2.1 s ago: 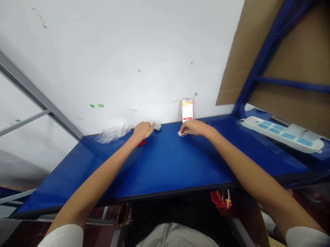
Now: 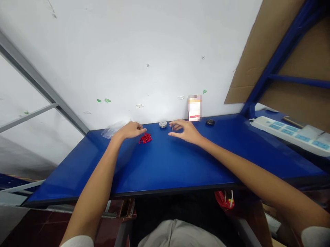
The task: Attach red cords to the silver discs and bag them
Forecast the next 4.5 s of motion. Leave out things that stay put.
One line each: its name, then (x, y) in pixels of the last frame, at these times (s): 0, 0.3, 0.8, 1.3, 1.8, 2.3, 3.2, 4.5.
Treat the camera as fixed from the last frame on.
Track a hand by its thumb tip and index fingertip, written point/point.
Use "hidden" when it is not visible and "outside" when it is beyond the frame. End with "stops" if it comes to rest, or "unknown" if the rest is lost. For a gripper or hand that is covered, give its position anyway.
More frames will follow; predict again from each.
silver disc: (172, 128) (171, 129) (171, 130) (168, 126) (163, 123) stops
left hand: (147, 131)/(140, 135) (144, 128)/(144, 130) (147, 129)/(150, 129) (166, 127)/(164, 129) (161, 122)/(157, 125) (156, 130)/(151, 133) (148, 136)/(149, 137) (149, 138)/(151, 138)
right hand: (169, 135)/(168, 125) (169, 136)/(167, 126) (169, 137)/(167, 127) (169, 133)/(169, 120) (182, 122)/(178, 116) (179, 130)/(175, 130) (177, 136)/(174, 135) (177, 137)/(174, 135)

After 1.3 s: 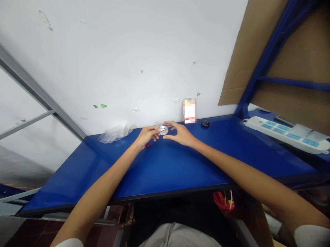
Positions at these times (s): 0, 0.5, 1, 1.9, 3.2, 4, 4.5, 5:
left hand: (162, 130)/(160, 132) (157, 125)/(154, 128) (152, 134)/(148, 137) (144, 139)/(146, 141) (146, 142)/(147, 142) (144, 141)/(148, 140) (147, 149)/(149, 148) (144, 140)/(145, 140)
right hand: (165, 137)/(164, 123) (177, 125)/(173, 119) (175, 132)/(171, 133) (173, 139)/(170, 138) stops

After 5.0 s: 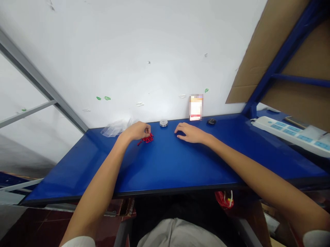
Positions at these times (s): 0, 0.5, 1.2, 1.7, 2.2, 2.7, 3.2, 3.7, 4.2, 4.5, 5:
silver disc: (163, 123) (163, 123) (163, 123) (163, 123) (163, 123) (164, 123) (163, 122) (166, 121) (173, 127) stops
left hand: (147, 135)/(148, 136) (147, 137)/(147, 138) (147, 140)/(149, 141) (149, 137)/(148, 138) (163, 130)/(165, 125) (161, 129)/(166, 128) (159, 125)/(164, 120) (166, 123)/(168, 118) (171, 130)/(175, 121) (153, 137)/(149, 138) (147, 143)/(148, 141)
right hand: (178, 136)/(175, 135) (178, 137)/(175, 135) (178, 136)/(174, 135) (178, 136)/(174, 135) (178, 136)/(175, 135) (178, 136)/(175, 134) (178, 137)/(174, 135) (174, 131)/(173, 119) (174, 132)/(170, 123) stops

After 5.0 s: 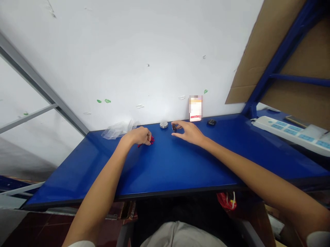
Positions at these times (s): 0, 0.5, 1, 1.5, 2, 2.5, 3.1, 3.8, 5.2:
red cord: hidden hidden hidden hidden (158, 137) (159, 131) (167, 128) (172, 128) (169, 129)
left hand: (148, 145)/(149, 143) (150, 146)/(152, 146) (150, 147)/(151, 146) (151, 146)/(153, 145) (156, 140)/(158, 138) (158, 133)/(158, 131) (166, 132)/(166, 130) (171, 129)/(172, 129) (171, 131)/(172, 131)

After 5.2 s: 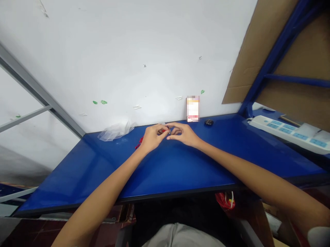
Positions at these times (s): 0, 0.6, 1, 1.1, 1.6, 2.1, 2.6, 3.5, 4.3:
silver disc: (169, 131) (168, 130) (166, 129) (166, 130) (169, 133) (173, 133) (187, 131) (190, 131) (191, 133)
red cord: (167, 130) (169, 130) (169, 129) (168, 130) (171, 130) (174, 131) (188, 129) (192, 130) (191, 131)
left hand: (168, 132)/(169, 132) (170, 131)/(168, 130) (169, 130)/(167, 130) (168, 130)/(166, 130) (169, 130)/(169, 127) (169, 131)/(171, 130) (150, 125)/(152, 127) (150, 132)/(149, 134) (149, 139)/(149, 138)
right hand: (167, 139)/(164, 127) (167, 137)/(164, 126) (169, 133)/(165, 130) (170, 131)/(166, 129) (172, 130)/(171, 131) (177, 127)/(175, 129) (189, 126)/(189, 128) (191, 127)/(193, 128) (192, 128)/(189, 130)

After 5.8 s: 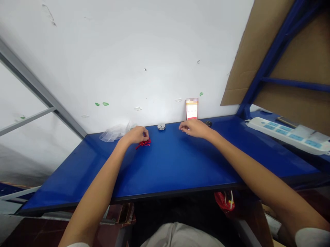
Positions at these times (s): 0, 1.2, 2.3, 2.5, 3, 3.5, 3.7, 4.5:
silver disc: (161, 126) (159, 126) (166, 129) (166, 130) (167, 129) (165, 128) stops
red cord: hidden (148, 128) (163, 130) (163, 131) (165, 131) stops
left hand: (147, 139)/(148, 140) (149, 131)/(150, 131) (164, 130)/(163, 129) (165, 132)/(165, 132) (167, 132)/(167, 131) (165, 132)/(166, 133) stops
right hand: (183, 129)/(180, 130) (161, 129)/(160, 130) (168, 131)/(168, 128) (168, 133)/(168, 129) (168, 132)/(166, 128) (166, 133)/(165, 128) (166, 131)/(165, 124) (167, 129)/(165, 128)

